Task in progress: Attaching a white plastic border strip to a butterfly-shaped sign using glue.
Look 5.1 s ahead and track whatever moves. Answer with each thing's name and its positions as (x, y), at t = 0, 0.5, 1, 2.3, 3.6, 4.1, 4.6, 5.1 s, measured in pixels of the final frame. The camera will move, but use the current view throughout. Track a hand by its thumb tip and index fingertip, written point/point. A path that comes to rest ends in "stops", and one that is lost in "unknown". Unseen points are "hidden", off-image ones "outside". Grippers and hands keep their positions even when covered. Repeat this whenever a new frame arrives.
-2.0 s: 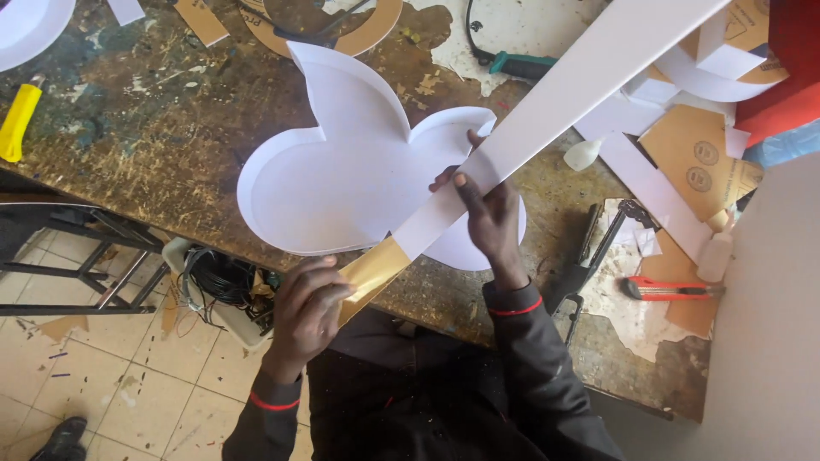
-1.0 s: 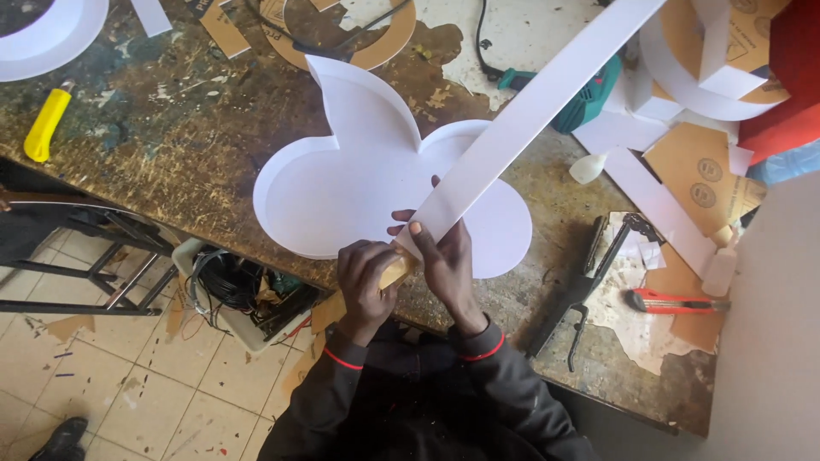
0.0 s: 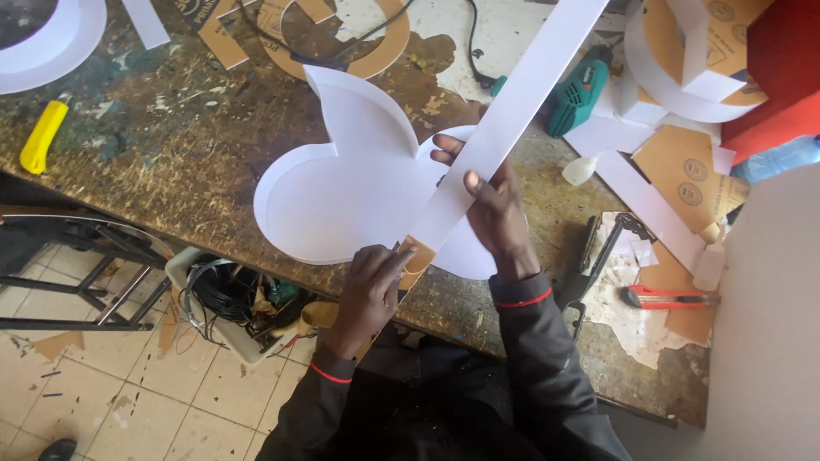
long white plastic strip: (489, 147) (478, 172) (453, 195) (413, 225) (419, 201) (453, 182) (484, 202) (585, 221)
brown backing paper: (414, 259) (399, 294) (368, 325) (336, 388) (236, 375) (302, 371) stops
white butterfly-shaped sign: (375, 192) (375, 192) (375, 192) (375, 192) (375, 192) (375, 192) (375, 192) (369, 210)
left hand: (395, 271)/(417, 250) (394, 299)/(403, 295) (373, 348)/(363, 286) (309, 384)/(321, 384) (125, 409)/(131, 395) (247, 388)/(243, 382) (298, 309)/(306, 296) (343, 270)/(356, 258)
right hand: (464, 172)/(465, 132) (437, 197)/(428, 196) (433, 166)/(428, 181) (396, 220)/(389, 215) (400, 193)/(401, 177) (438, 178)/(437, 157) (448, 228)/(442, 194) (565, 262)/(539, 230)

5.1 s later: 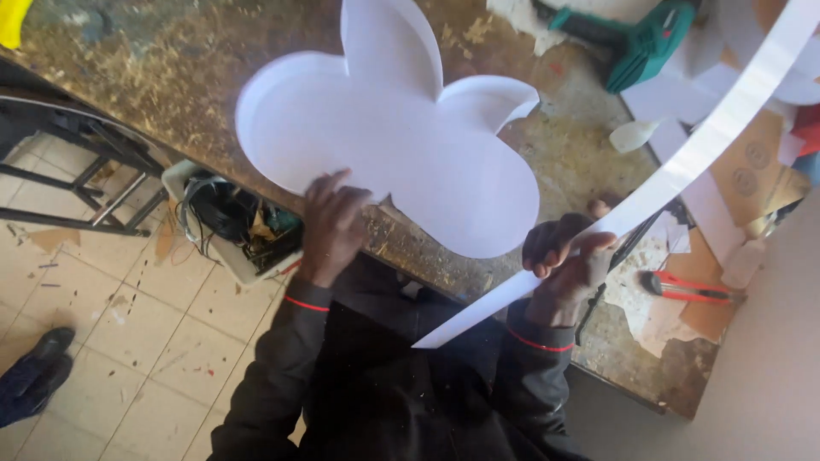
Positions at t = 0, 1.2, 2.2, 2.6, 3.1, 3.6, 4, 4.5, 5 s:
long white plastic strip: (653, 195) (690, 161) (554, 150) (432, 138) (418, 146) (418, 146) (422, 145) (438, 134) (489, 134)
white butterfly-shaped sign: (391, 143) (383, 122) (384, 132) (384, 132) (384, 132) (384, 132) (384, 132) (379, 123) (381, 140)
left hand: (354, 207)/(371, 196) (497, 245)/(514, 201) (502, 259)/(510, 218) (442, 219)/(412, 159) (547, 372)/(615, 307) (511, 217)/(541, 162) (421, 252)/(413, 221) (357, 201)/(361, 185) (343, 205)/(344, 194)
right hand: (613, 238)/(592, 196) (628, 222)/(613, 205) (520, 192)/(502, 167) (512, 194)/(533, 157) (540, 262)/(566, 192) (512, 271)/(513, 194) (438, 156)/(453, 129) (432, 147)/(425, 126) (481, 165)/(472, 146)

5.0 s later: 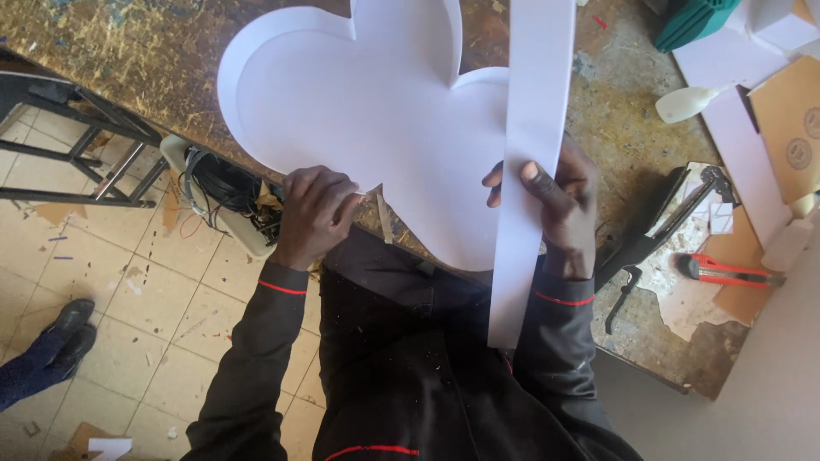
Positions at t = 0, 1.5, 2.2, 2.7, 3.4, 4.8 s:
long white plastic strip: (536, 128) (400, 50) (398, 184) (498, 197) (574, 150) (621, 123)
left hand: (361, 196)/(361, 185) (448, 109)/(400, 58) (351, 199)/(329, 173) (483, 218)/(493, 191) (469, 253)/(499, 235) (436, 267)/(452, 260)
right hand: (524, 164)/(513, 139) (632, 243)/(592, 209) (686, 71)/(688, 53) (606, 8)/outside (591, 60)/outside (592, 172)/(592, 135)

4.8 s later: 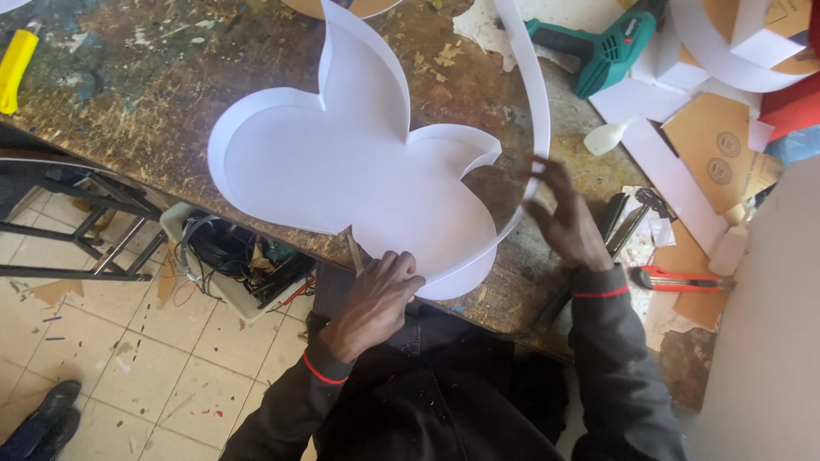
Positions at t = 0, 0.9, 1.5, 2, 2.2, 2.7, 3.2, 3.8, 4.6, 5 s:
long white plastic strip: (538, 154) (541, 128) (510, 145) (491, 148) (493, 143) (492, 139) (476, 148) (463, 152) (451, 161) (451, 163)
left hand: (403, 295)/(417, 288) (404, 246)/(432, 234) (367, 229)/(366, 210) (326, 234)/(340, 221) (325, 234)/(340, 220) (322, 234)/(338, 222) (318, 233)/(337, 223) (322, 223)/(329, 220) (329, 217)/(332, 222) (327, 219)/(333, 222)
right hand: (525, 197)/(519, 166) (530, 123)/(548, 87) (426, 207)/(429, 189) (393, 208)/(384, 202) (373, 209)/(347, 208) (381, 203)/(357, 210) (377, 200)/(356, 211) (376, 193)/(356, 204) (367, 191)/(356, 202) (367, 192)/(357, 203)

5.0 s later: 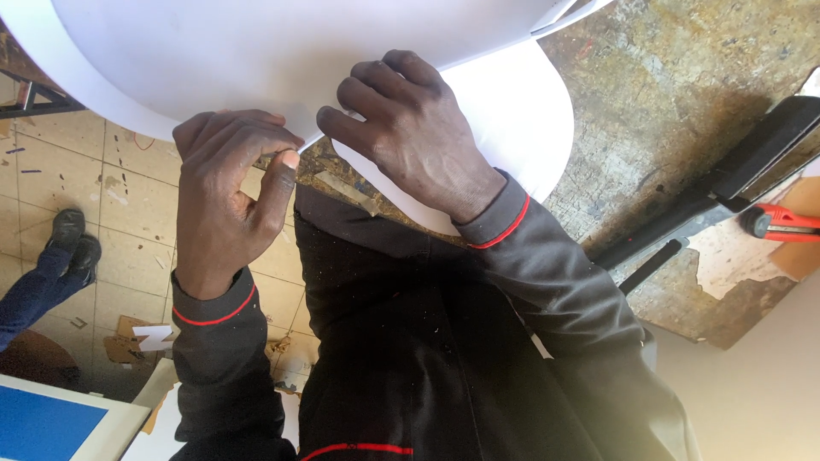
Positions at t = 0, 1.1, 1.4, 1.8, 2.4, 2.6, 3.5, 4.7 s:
long white plastic strip: (532, 36) (539, 62) (545, 69) (602, 88) (579, 113) (593, 130) (611, 82) (640, 32)
black hair straightener: (711, 190) (711, 190) (711, 190) (711, 190) (702, 202) (707, 198) (661, 162) (640, 144)
left hand: (289, 153)/(300, 155) (290, 150)/(298, 156) (284, 153)/(296, 143) (398, 172)/(417, 166) (404, 175)/(381, 185) (381, 211)/(388, 215) (370, 204)/(378, 205) (379, 200)/(377, 198)
right hand: (358, 92)/(340, 118) (389, 110)/(366, 125) (380, 118)/(394, 121) (434, 172)/(445, 123) (635, 277)/(622, 260) (617, 285)/(596, 268) (573, 240)/(602, 197) (538, 212)/(542, 155)

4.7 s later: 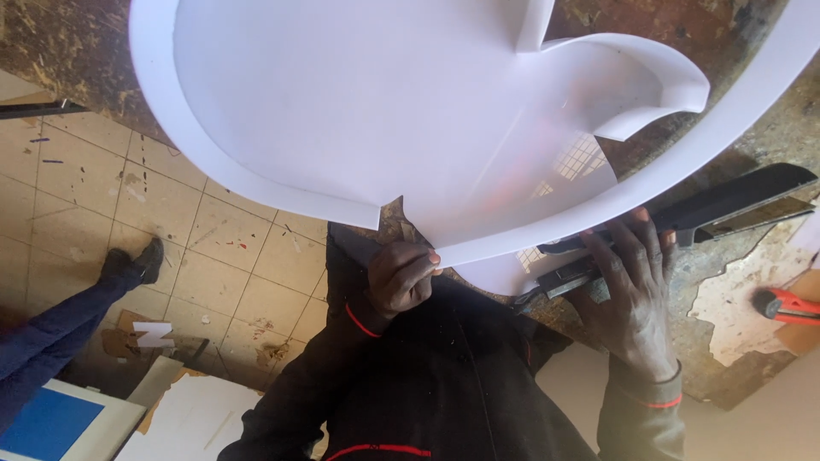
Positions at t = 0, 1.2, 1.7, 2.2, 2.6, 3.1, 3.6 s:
long white plastic strip: (692, 151) (655, 195) (599, 171) (550, 161) (521, 172) (528, 173) (507, 165)
black hair straightener: (673, 228) (711, 288) stops
left hand: (431, 255)/(434, 259) (424, 259)/(430, 256) (394, 252)/(400, 254) (353, 218)/(370, 209) (366, 216)/(373, 216) (368, 218)/(377, 218) (371, 222)/(375, 222)
right hand: (575, 279)/(586, 232) (535, 303)/(554, 276) (442, 226)/(430, 234) (423, 187)/(404, 199) (405, 200)/(403, 212) (408, 204)/(406, 214) (401, 198)/(407, 213)

